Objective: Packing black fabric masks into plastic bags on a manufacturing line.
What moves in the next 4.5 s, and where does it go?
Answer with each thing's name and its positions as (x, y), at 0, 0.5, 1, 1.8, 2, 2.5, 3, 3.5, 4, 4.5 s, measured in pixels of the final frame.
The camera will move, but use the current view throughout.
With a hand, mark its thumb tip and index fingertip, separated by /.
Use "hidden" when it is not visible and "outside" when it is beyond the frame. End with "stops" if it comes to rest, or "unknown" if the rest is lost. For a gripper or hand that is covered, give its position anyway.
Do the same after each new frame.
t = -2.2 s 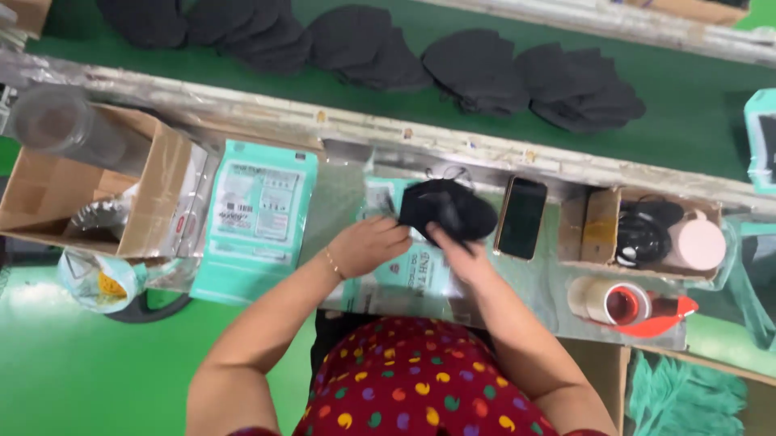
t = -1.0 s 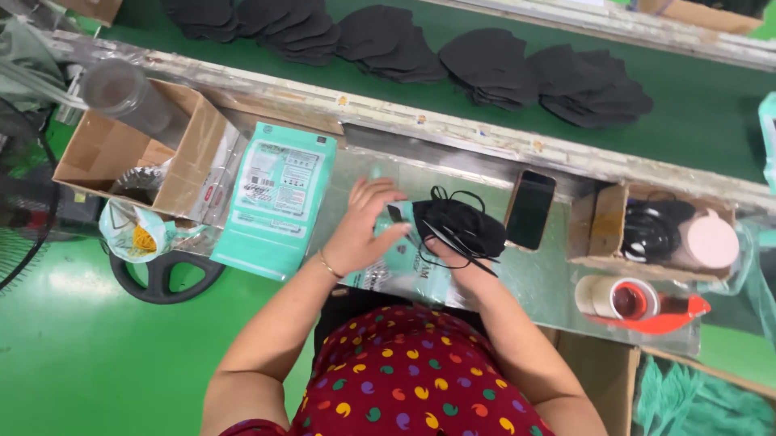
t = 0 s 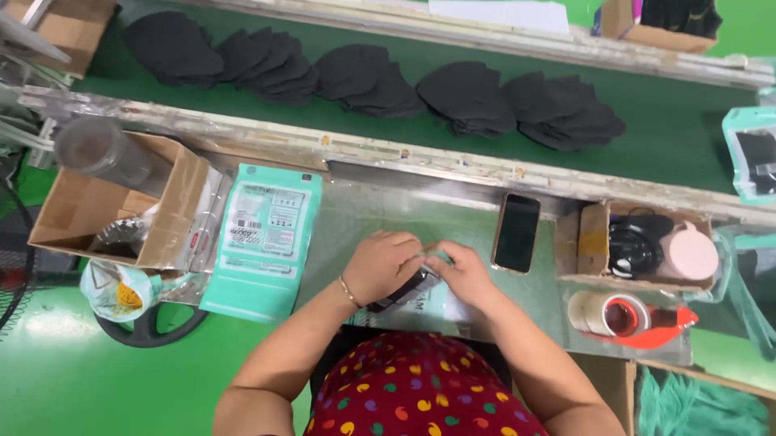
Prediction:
stack of black masks: (406, 286) (422, 272) hidden hidden hidden hidden hidden hidden hidden hidden
teal plastic mask bag: (410, 286) (429, 273) (721, 120) stops
stack of black masks: (563, 111) (563, 111) (563, 111) (659, 62) (670, 69) outside (412, 229) (423, 226) (425, 222) (459, 199)
left hand: (418, 260)/(412, 256) (424, 244)/(425, 238) (399, 245)/(401, 225) (421, 250)/(424, 234) (409, 256)/(412, 241) (435, 227)/(462, 220) (400, 248)/(397, 219) (419, 212)/(416, 198) (419, 200)/(422, 195) (454, 271)/(470, 265)
right hand: (427, 267)/(425, 255) (455, 254)/(461, 255) (736, 101)/(736, 96) (622, 142)/(678, 88) (647, 143)/(703, 95) (604, 137)/(636, 106) (446, 247)/(447, 207) (432, 268)/(437, 226) (437, 267)/(445, 224) (482, 223)/(489, 203)

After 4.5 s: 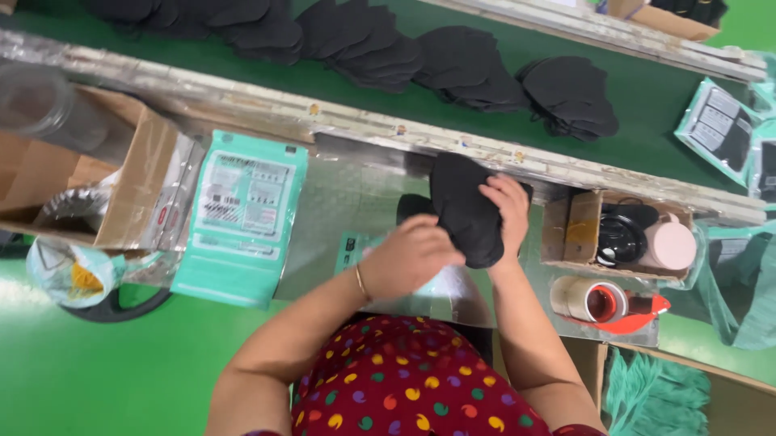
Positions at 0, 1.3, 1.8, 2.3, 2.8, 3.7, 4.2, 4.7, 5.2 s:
stack of black masks: (466, 208) (397, 249) (400, 236) (514, 195) (442, 199) (379, 234) (401, 247) hidden hidden
teal plastic mask bag: (242, 218) (242, 218) (232, 218) (242, 218) (356, 206) (406, 221) (444, 244) outside outside
stack of black masks: (570, 96) (570, 96) (570, 96) (570, 96) (570, 96) (570, 96) (570, 96) (653, 68) (561, 25)
left hand: (441, 265)/(458, 260) (368, 223)/(380, 198) (257, 163)/(246, 154) (270, 172)/(268, 165) (366, 247)/(375, 241) (380, 185)/(375, 185) (408, 212)/(407, 202) (372, 211)/(375, 188) (406, 202)/(416, 178)
right hand: (468, 211)/(477, 190) (414, 230)/(411, 206) (416, 229)/(414, 201) (485, 194)/(490, 186) (420, 216)/(424, 200) (393, 236)/(391, 228) (414, 218)/(416, 217) (628, 111)/(651, 92) (535, 120)/(541, 107)

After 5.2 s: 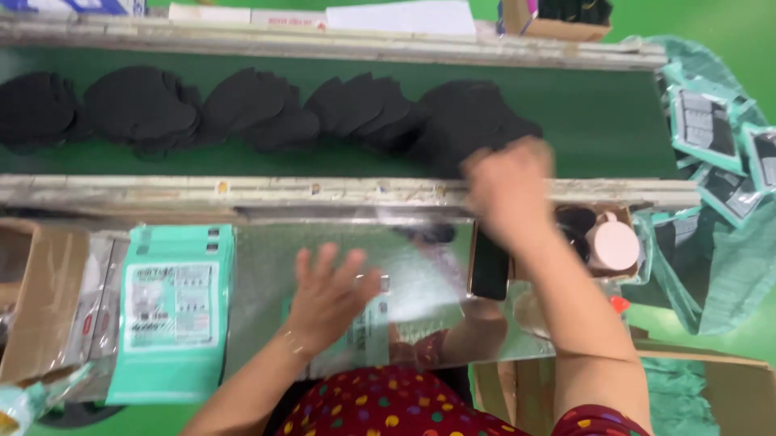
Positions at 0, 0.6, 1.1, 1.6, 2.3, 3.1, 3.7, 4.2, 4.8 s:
stack of black masks: (475, 127) (354, 296) (399, 287) (364, 266) (328, 324) (336, 334) hidden hidden hidden
teal plastic mask bag: (173, 314) (173, 314) (186, 333) (256, 294) (337, 328) (351, 322) (630, 135) hidden hidden
stack of black masks: (483, 137) (483, 137) (483, 137) (483, 137) (483, 137) (483, 137) (483, 137) (618, 104) (346, 287)
left hand: (372, 286)/(376, 265) (343, 302)/(340, 266) (214, 272)/(202, 259) (300, 303)/(312, 290) (335, 284)/(334, 280) (354, 291)/(350, 286) (322, 285)/(319, 260) (322, 282)/(322, 260) (336, 298)/(327, 253)
right hand: (482, 191)/(485, 180) (362, 312)/(379, 254) (395, 298)/(380, 286) (357, 287)/(354, 274) (361, 323)/(358, 317) (365, 291)/(366, 285) (580, 117)/(590, 114) (595, 139)/(658, 114) (351, 321)/(373, 248)

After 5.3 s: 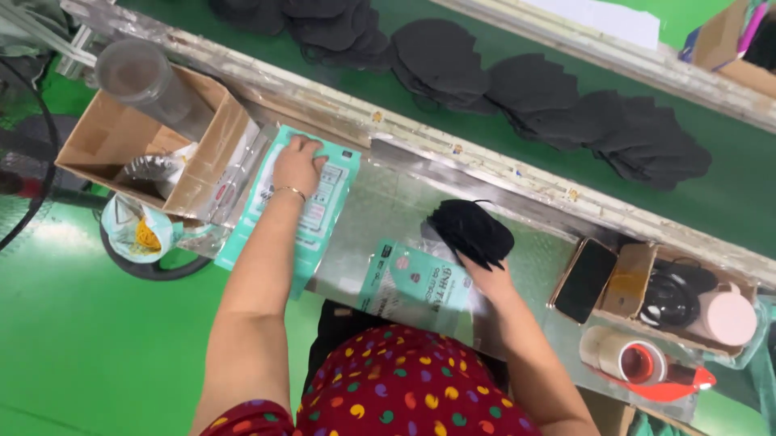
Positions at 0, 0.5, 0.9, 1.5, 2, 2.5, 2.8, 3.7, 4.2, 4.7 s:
stack of black masks: (473, 233) (458, 244) (473, 244) (461, 235) (418, 256) (437, 268) hidden hidden hidden hidden
teal plastic mask bag: (295, 208) (367, 191) (410, 190) (420, 253) (438, 254) (461, 272) outside outside outside hidden
stack of black masks: (643, 138) (643, 138) (643, 138) (643, 138) (643, 138) (643, 138) (643, 138) (461, 222) (444, 238) (454, 255)
left hand: (325, 163)/(322, 154) (394, 206)/(397, 204) (417, 230)/(426, 225) (424, 210)/(419, 208) (441, 225)/(435, 221) (450, 243)/(449, 230) (432, 229)/(436, 201) (424, 234)/(431, 212) (414, 262)/(425, 205) (379, 208)/(393, 194)
right hand: (461, 255)/(465, 239) (449, 252)/(457, 229) (459, 253)/(469, 229) (455, 254)/(451, 240) (455, 263)/(457, 248) (479, 256)/(480, 253) (705, 205)/(715, 192) (482, 281)/(529, 219) (433, 276)/(436, 254) (443, 262)/(444, 240)

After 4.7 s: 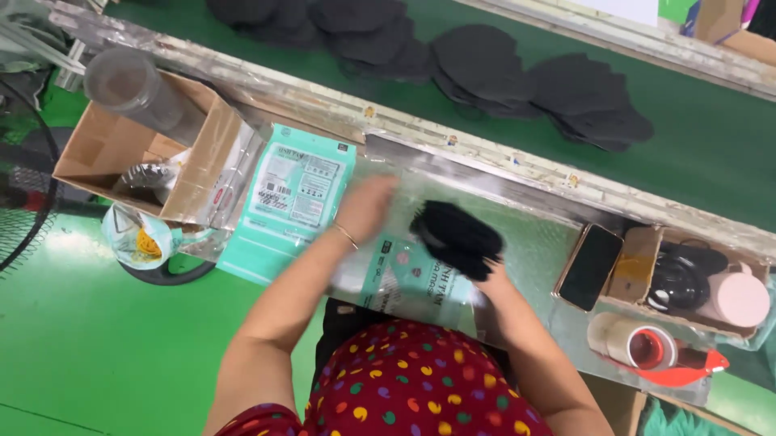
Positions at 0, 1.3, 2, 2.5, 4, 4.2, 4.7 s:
stack of black masks: (460, 239) (462, 227) (419, 255) (423, 253) hidden hidden hidden
teal plastic mask bag: (289, 206) (411, 231) (437, 252) (439, 250) outside stops
stack of black masks: (589, 101) (589, 101) (589, 101) (589, 101) (455, 249) (448, 247) (453, 261)
left hand: (380, 198)/(392, 182) (423, 214)/(424, 189) (434, 219)/(425, 217) (443, 227)/(430, 217) (434, 245)/(433, 222) (426, 248)/(423, 226) (421, 259)/(428, 241)
right hand: (448, 246)/(447, 225) (446, 237)/(445, 224) (451, 248)/(459, 224) (452, 242)/(457, 241) (641, 145)/(652, 119) (659, 139)/(655, 136) (632, 143)/(636, 146)

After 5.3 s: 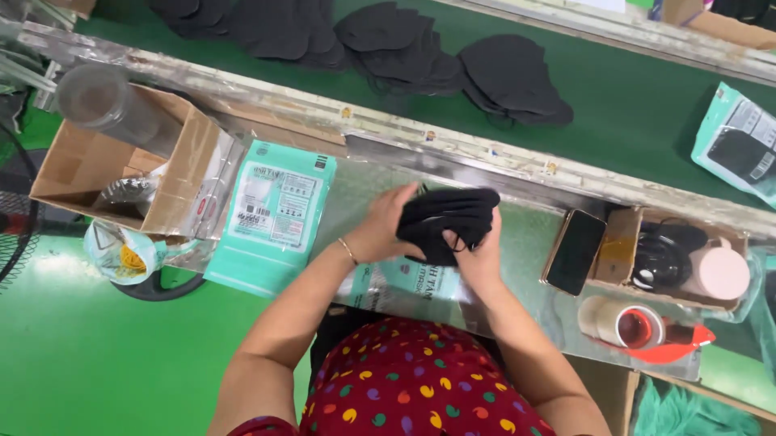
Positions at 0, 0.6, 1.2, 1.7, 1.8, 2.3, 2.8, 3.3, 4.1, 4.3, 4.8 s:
stack of black masks: (446, 222) (447, 214) (417, 233) (452, 222) (465, 219) (457, 207) (417, 224) (393, 254) (414, 239) hidden hidden
teal plastic mask bag: (273, 218) (273, 218) (273, 218) (257, 220) (261, 215) (386, 203) (393, 242) (403, 249) (424, 242) (668, 95) (734, 143)
stack of black masks: (512, 79) (512, 79) (512, 79) (512, 79) (512, 79) (512, 79) (512, 79) (512, 79) (512, 79) (512, 79) (661, 57)
left hand: (417, 248)/(413, 189) (415, 255)/(404, 182) (396, 230)/(399, 192) (294, 169)/(285, 160) (296, 168)/(286, 162) (387, 245)/(395, 237) (391, 198)/(388, 200) (416, 223)/(408, 215) (413, 208)/(411, 204) (384, 188)/(378, 161) (386, 232)/(387, 215)
right hand: (445, 236)/(482, 202) (435, 237)/(463, 207) (417, 250)/(425, 218) (452, 250)/(446, 230) (454, 247)/(445, 229) (434, 225)/(440, 205) (424, 248)/(422, 247) (427, 237)/(434, 211) (458, 223)/(459, 220) (647, 151)/(640, 143) (623, 106)/(646, 73)

